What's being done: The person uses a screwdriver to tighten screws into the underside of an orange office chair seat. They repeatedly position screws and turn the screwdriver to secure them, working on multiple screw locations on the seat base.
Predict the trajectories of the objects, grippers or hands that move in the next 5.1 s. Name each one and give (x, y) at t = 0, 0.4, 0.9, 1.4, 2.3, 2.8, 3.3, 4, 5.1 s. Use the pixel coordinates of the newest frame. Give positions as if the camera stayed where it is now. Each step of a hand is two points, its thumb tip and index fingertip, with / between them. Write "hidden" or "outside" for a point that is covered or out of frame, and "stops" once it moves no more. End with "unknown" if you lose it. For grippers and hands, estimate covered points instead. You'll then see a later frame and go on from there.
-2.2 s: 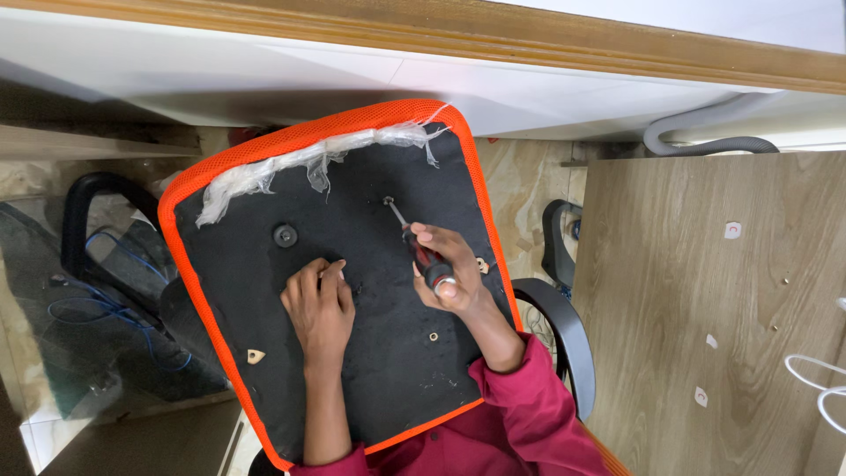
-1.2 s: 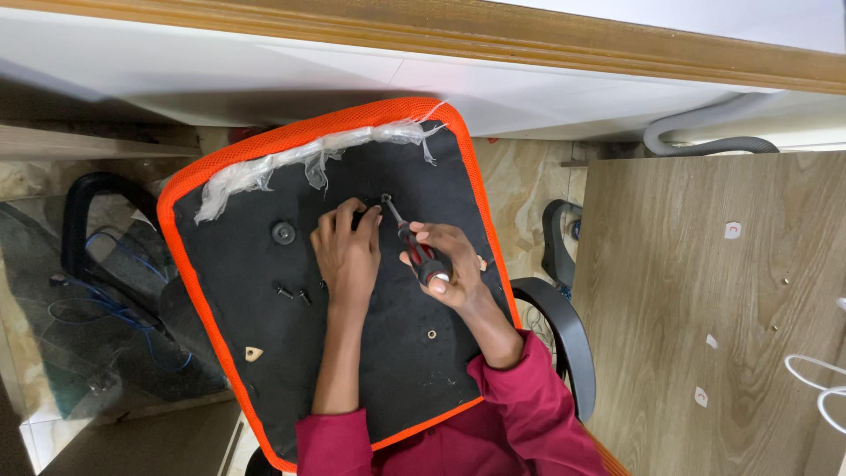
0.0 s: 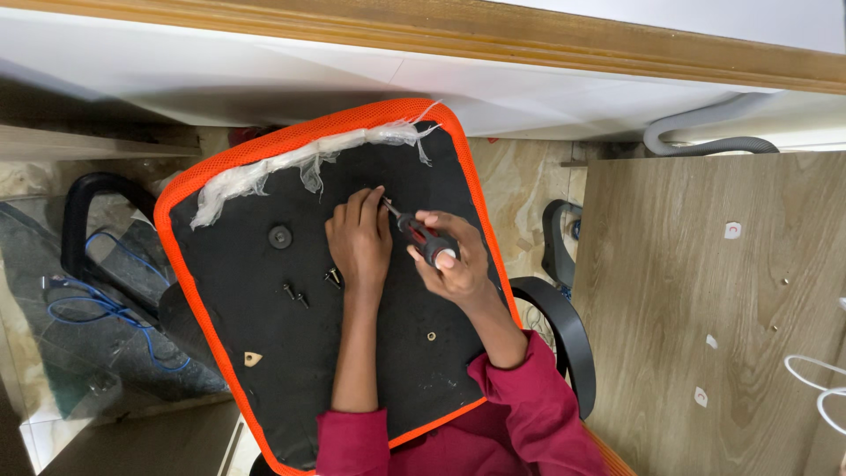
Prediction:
red and black screwdriver: (418, 234) (432, 238) (462, 266) (456, 265) (423, 261) (425, 273) (436, 267) (467, 283) (445, 337)
orange chair seat with black underside: (342, 286) (345, 290) (353, 305) (346, 311) (333, 313) (336, 315) (340, 312) (354, 316) (316, 358)
small dark screw: (386, 201) (389, 203) (404, 220) (391, 224) (368, 228) (373, 228) (379, 227) (404, 233) (374, 280)
left hand: (382, 205)/(378, 188) (389, 211)/(383, 198) (403, 229)/(400, 215) (392, 240)/(384, 222) (367, 251)/(358, 235) (372, 252)/(363, 233) (379, 251)/(371, 231) (402, 260)/(397, 237) (370, 317)/(371, 294)
right hand: (415, 241)/(438, 253) (433, 249)/(472, 261) (458, 277)/(505, 294) (466, 282)/(520, 298) (474, 283)/(436, 249) (474, 305)/(442, 262) (479, 296)/(453, 259) (476, 301)/(532, 326) (455, 360)/(494, 370)

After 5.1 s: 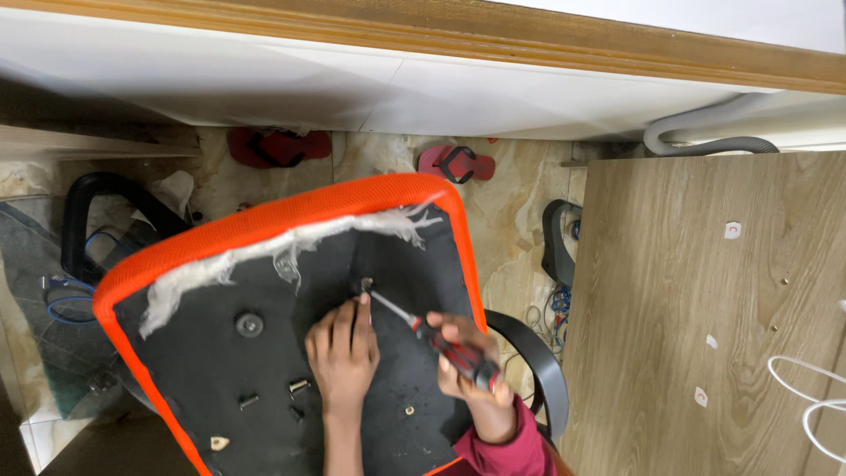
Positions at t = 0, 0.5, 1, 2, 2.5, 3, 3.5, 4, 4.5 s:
red and black screwdriver: (438, 341) (442, 382) (403, 376) (352, 384) (386, 369) (393, 369) (398, 360) (402, 355) (394, 338)
orange chair seat with black underside: (307, 361) (309, 372) (287, 370) (271, 358) (288, 350) (282, 358) (284, 357) (287, 352) (293, 335)
small dark screw: (366, 283) (375, 301) (348, 294) (325, 288) (354, 282) (344, 286) (346, 284) (353, 282) (353, 267)
left hand: (362, 320)/(363, 296) (368, 333)/(369, 312) (342, 329)/(344, 310) (314, 321)/(316, 297) (342, 312)/(351, 291) (333, 330)/(338, 300) (335, 330)/(339, 306) (350, 340)/(349, 319) (346, 327)/(348, 304)
right hand: (447, 365)/(486, 376) (448, 406)/(457, 380) (452, 447)/(410, 370) (366, 454)/(348, 374) (408, 425)/(399, 366) (438, 437)/(408, 365) (445, 427)/(415, 359) (450, 424)/(421, 355) (427, 403)/(421, 349)

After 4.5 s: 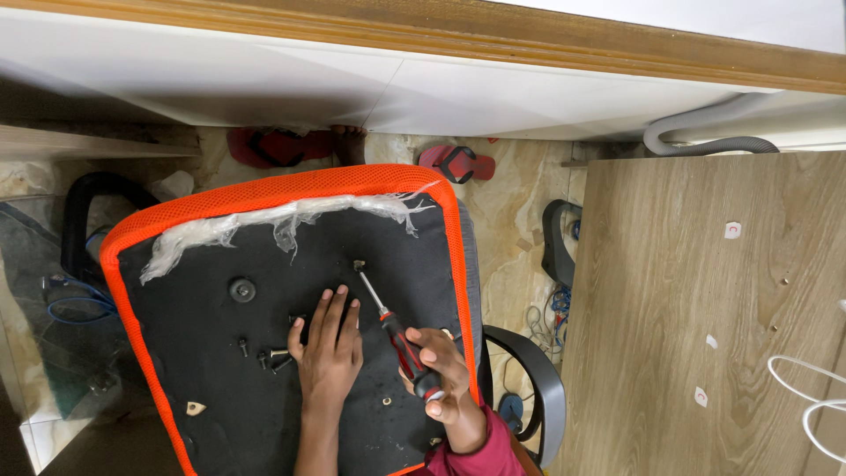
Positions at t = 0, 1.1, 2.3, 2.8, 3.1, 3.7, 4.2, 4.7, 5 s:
red and black screwdriver: (398, 337) (399, 337) (391, 330) (391, 326) (370, 313) (402, 322) (402, 336) (397, 326) (405, 331)
left hand: (350, 325)/(353, 303) (352, 323)/(355, 303) (346, 319)/(349, 300) (347, 323)/(348, 303) (345, 321)/(348, 302) (363, 268)/(361, 248) (361, 270)/(358, 258) stops
right hand: (430, 403)/(425, 349) (434, 400)/(421, 345) (422, 387)/(414, 334) (386, 357)/(409, 341) (392, 368)/(387, 320) (400, 340)/(441, 373) (402, 349)/(452, 392) (445, 375)/(416, 331) (453, 382)/(422, 337)

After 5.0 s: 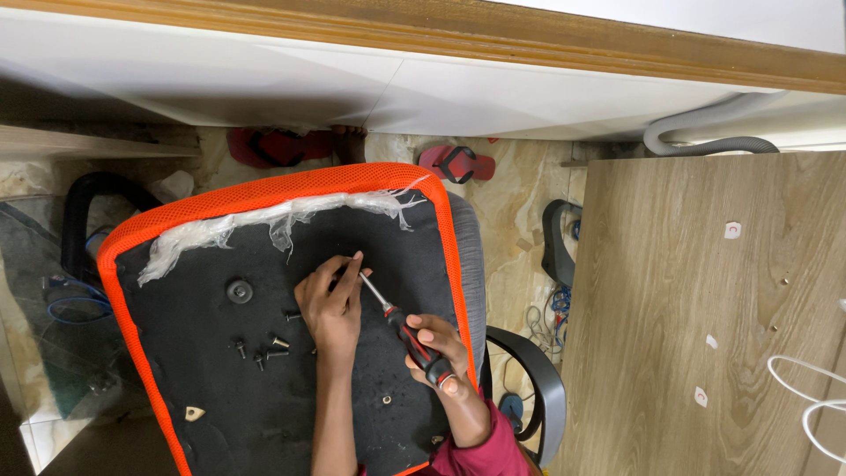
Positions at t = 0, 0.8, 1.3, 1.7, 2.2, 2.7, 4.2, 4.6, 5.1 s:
red and black screwdriver: (406, 332) (385, 332) (391, 335) (398, 340) (404, 339) (394, 330) (415, 343) stops
left hand: (360, 273)/(358, 255) (356, 269)/(354, 254) (356, 283)/(351, 261) (360, 316)/(350, 295) (347, 316)/(344, 301) (346, 318)/(344, 303) (356, 288)/(358, 272) stops
right hand: (453, 382)/(422, 337) (407, 387)/(402, 335) (427, 399)/(410, 339) (430, 397)/(417, 341) (415, 358)/(452, 371) (425, 385)/(417, 340) (456, 395)/(444, 353) (419, 363)/(460, 399) (421, 380)/(452, 368)

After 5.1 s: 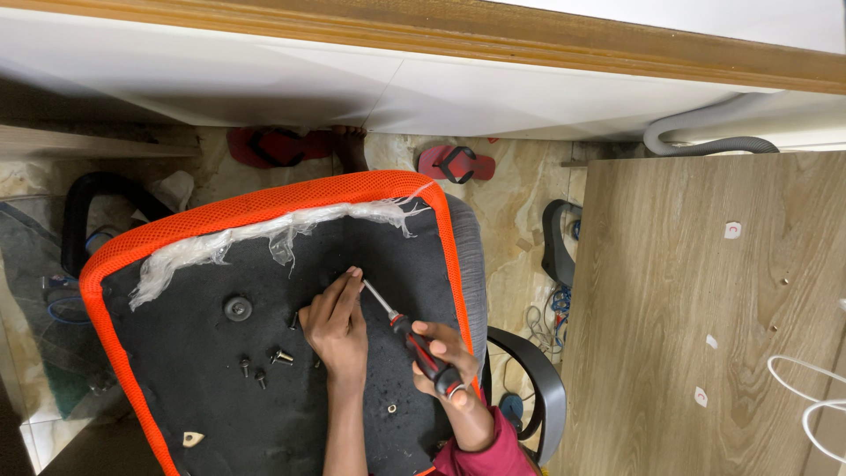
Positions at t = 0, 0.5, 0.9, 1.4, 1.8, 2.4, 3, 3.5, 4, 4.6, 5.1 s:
left hand: (354, 287)/(356, 271) (354, 289)/(356, 272) (361, 296)/(354, 275) (367, 313)/(366, 304) (369, 325)/(371, 314) (371, 319)/(365, 302) stops
right hand: (419, 379)/(450, 367) (435, 394)/(429, 345) (419, 391)/(438, 354) (415, 370)/(468, 402) (428, 381)/(469, 370) (430, 397)/(443, 360) (438, 393)/(443, 351) (450, 412)/(441, 356) (421, 363)/(478, 405) (419, 359)/(467, 384) (434, 394)/(443, 354)

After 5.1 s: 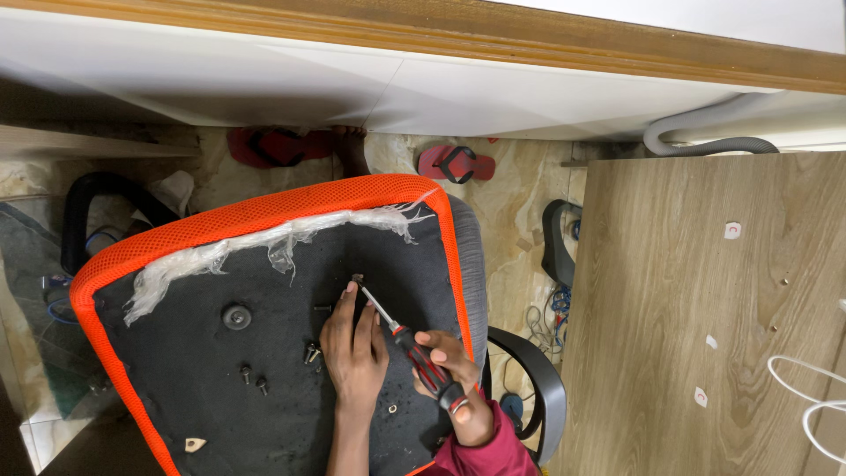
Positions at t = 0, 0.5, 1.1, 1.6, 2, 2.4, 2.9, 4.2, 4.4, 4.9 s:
red and black screwdriver: (412, 348) (415, 348) (401, 336) (400, 342) (427, 335) (419, 335) (413, 339) (432, 329) (432, 330) (432, 337)
orange chair seat with black underside: (290, 349) (290, 349) (292, 341) (292, 339) (293, 340) (292, 342) (292, 341) (304, 338) stops
small dark screw: (358, 278) (358, 279) (354, 269) (355, 268) (364, 272) (361, 275) (361, 275) (378, 270) stops
left hand: (372, 317)/(369, 302) (374, 318)/(371, 304) (368, 312)/(366, 296) (365, 305)/(353, 285) (361, 278)/(359, 264) (358, 284)/(358, 268) (357, 284)/(358, 268) (374, 279)/(374, 262) stops
right hand: (434, 393)/(443, 353) (444, 396)/(455, 355) (442, 395)/(422, 339) (412, 367)/(448, 396) (445, 360)/(483, 378) (433, 366)/(470, 385) (445, 389)/(464, 363) (445, 350)/(487, 380) (439, 352)/(480, 383) (435, 355)/(481, 381)

